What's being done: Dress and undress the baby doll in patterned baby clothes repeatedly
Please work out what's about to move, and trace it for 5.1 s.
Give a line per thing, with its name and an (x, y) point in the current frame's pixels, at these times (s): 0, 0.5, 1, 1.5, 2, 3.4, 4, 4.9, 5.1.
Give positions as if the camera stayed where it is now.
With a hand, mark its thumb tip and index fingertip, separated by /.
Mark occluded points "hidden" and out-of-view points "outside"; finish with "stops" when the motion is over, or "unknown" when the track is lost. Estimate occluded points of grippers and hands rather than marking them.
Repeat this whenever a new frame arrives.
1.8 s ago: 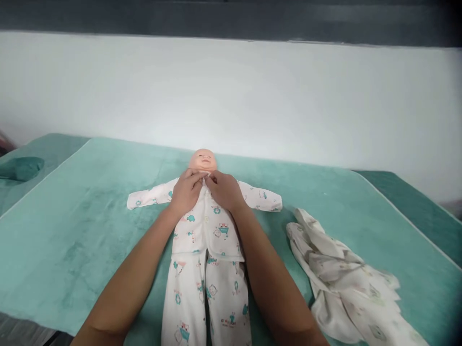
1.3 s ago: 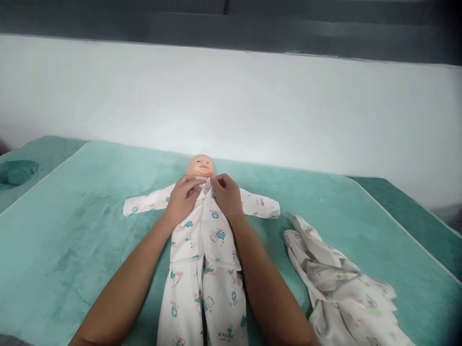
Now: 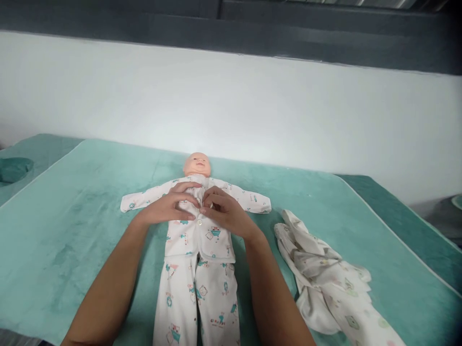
baby doll: (199, 200) (199, 200) (199, 200) (199, 200) (199, 200) (218, 198) (202, 199) (210, 199) (206, 199)
white baby shirt with teal print: (199, 224) (198, 225) (227, 220) (238, 219) (236, 221) (172, 212) (155, 213) (241, 229) (243, 230)
left hand: (196, 216)/(201, 209) (200, 227)/(195, 223) (182, 194)/(171, 197) (169, 188)/(180, 179) (161, 188)/(173, 180) (156, 187)/(164, 179) (146, 177)/(148, 171) (234, 194)/(236, 191) (239, 199)/(240, 190)
right hand: (202, 207)/(209, 214) (201, 212)/(200, 216) (230, 192)/(227, 203) (216, 193)/(209, 184) (232, 183)/(227, 185) (202, 178)/(195, 169) (179, 187)/(176, 185) (242, 193)/(240, 182) (244, 194)/(240, 182)

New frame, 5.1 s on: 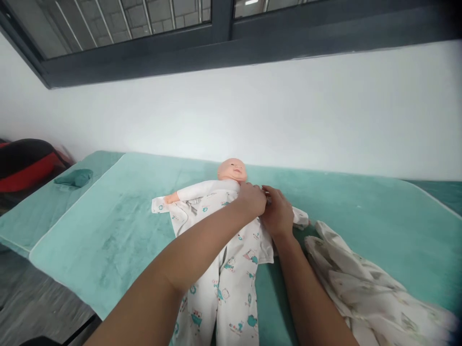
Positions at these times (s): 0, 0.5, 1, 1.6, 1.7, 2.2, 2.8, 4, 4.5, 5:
baby doll: (225, 205) (219, 209) (213, 206) (206, 205) stops
white baby shirt with teal print: (263, 238) (260, 233) (259, 229) (254, 226) (254, 226) (259, 228) stops
white baby pants with teal print: (220, 277) (220, 277) (220, 277) (220, 277) (220, 277) (220, 277) (204, 264) (207, 297) (208, 303) (207, 315)
left hand: (260, 205)/(262, 197) (246, 205)/(248, 193) (240, 190)/(244, 185) (226, 188)/(232, 182) (226, 187)/(231, 180) (227, 194)/(225, 187) (196, 209)/(194, 198) (193, 241)/(186, 242) (196, 268)/(190, 254) (197, 296)/(191, 272)
right hand: (265, 200)/(261, 188) (271, 202)/(267, 191) (274, 205)/(267, 195) (276, 201)/(276, 196) (275, 201)/(275, 196) (285, 196)/(288, 191) (215, 212)/(215, 196) (232, 246)/(240, 248) (228, 276)/(233, 264) (223, 316)/(229, 275)

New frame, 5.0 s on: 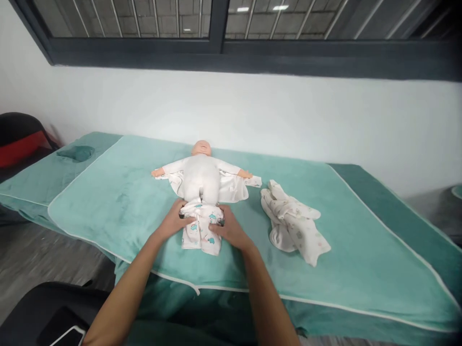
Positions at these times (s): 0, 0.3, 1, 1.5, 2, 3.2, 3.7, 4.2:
baby doll: (201, 173) (201, 173) (201, 173) (201, 173) (201, 173) (202, 172) (177, 156) (152, 157)
white baby pants with teal print: (201, 227) (201, 229) (198, 245) (186, 219) (177, 211) (164, 192) stops
left hand: (195, 218)/(190, 208) (193, 251)/(192, 217) (181, 243)/(190, 231) (158, 201)/(166, 188) (153, 155)/(143, 152) (194, 185)/(194, 186) (165, 154)/(173, 163) (139, 159)/(136, 155)
right hand: (211, 227)/(215, 209) (209, 254)/(214, 213) (220, 231)/(215, 229) (205, 119)/(209, 135) (220, 103)/(215, 121) (205, 153)/(218, 148) (180, 135)/(188, 134) (163, 142)/(167, 139)

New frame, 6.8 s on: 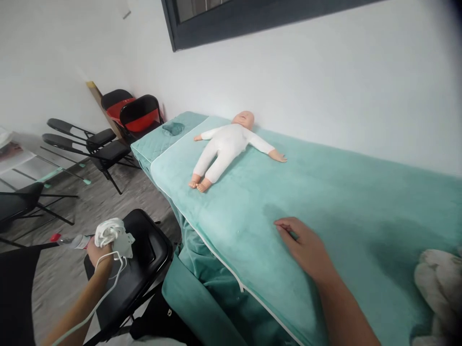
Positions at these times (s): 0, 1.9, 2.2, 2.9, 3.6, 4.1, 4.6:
cream baby shirt: (435, 284) (435, 284) (435, 284) (435, 284) (435, 284) outside (294, 207)
cream baby pants with green print: (453, 298) (453, 298) (453, 298) outside (318, 209) (307, 212) (340, 251)
right hand: (280, 227)/(275, 228) (288, 223)/(280, 222) (288, 226)/(281, 225) outside (393, 194)/(378, 175) outside (330, 206)/(341, 191)

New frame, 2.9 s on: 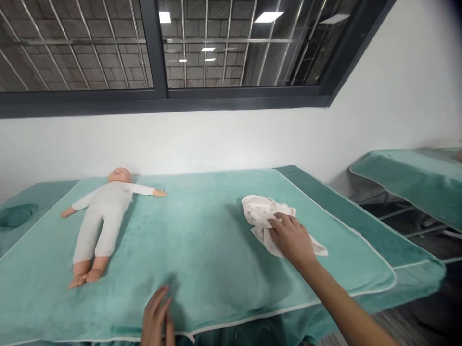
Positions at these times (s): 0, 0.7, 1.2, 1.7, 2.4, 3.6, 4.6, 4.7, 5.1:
cream baby shirt: (267, 235) (267, 235) (273, 244) (184, 232) (180, 234) (162, 263) (182, 215) (182, 215) (197, 246)
cream baby pants with green print: (278, 219) (189, 228) (191, 231) (210, 246) (279, 248) (282, 268) stops
right hand: (273, 227)/(270, 222) (202, 203)/(196, 195) (268, 220)/(267, 219) (194, 221)/(195, 208) (280, 246)/(277, 232) (193, 226)/(185, 195) (230, 195)/(220, 191) (232, 195)/(223, 190) (230, 201)/(227, 202)

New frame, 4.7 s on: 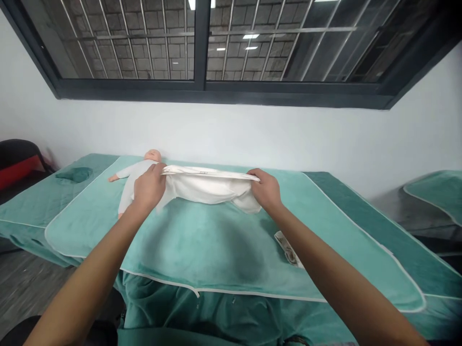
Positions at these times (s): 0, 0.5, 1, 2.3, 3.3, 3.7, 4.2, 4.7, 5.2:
baby doll: (142, 172) (142, 172) (142, 172) (145, 177) (218, 199) stops
cream baby shirt: (208, 187) (214, 218) (208, 218) (194, 218) (194, 218) (191, 216) (193, 218) (191, 216) (192, 208)
left hand: (164, 175)/(168, 169) (178, 187)/(175, 188) (195, 206)/(199, 200) (135, 182)/(141, 182) (214, 209)/(209, 201) (194, 210)/(197, 206) (174, 195)/(174, 195) (183, 192)/(184, 195) (192, 180)/(193, 186)
right hand: (253, 181)/(244, 177) (249, 189)/(246, 189) (216, 203)/(216, 197) (151, 164)/(159, 166) (221, 179)/(226, 175) (188, 193)/(189, 188) (186, 190)/(186, 186) (185, 192)/(187, 190) (235, 192)/(236, 192)

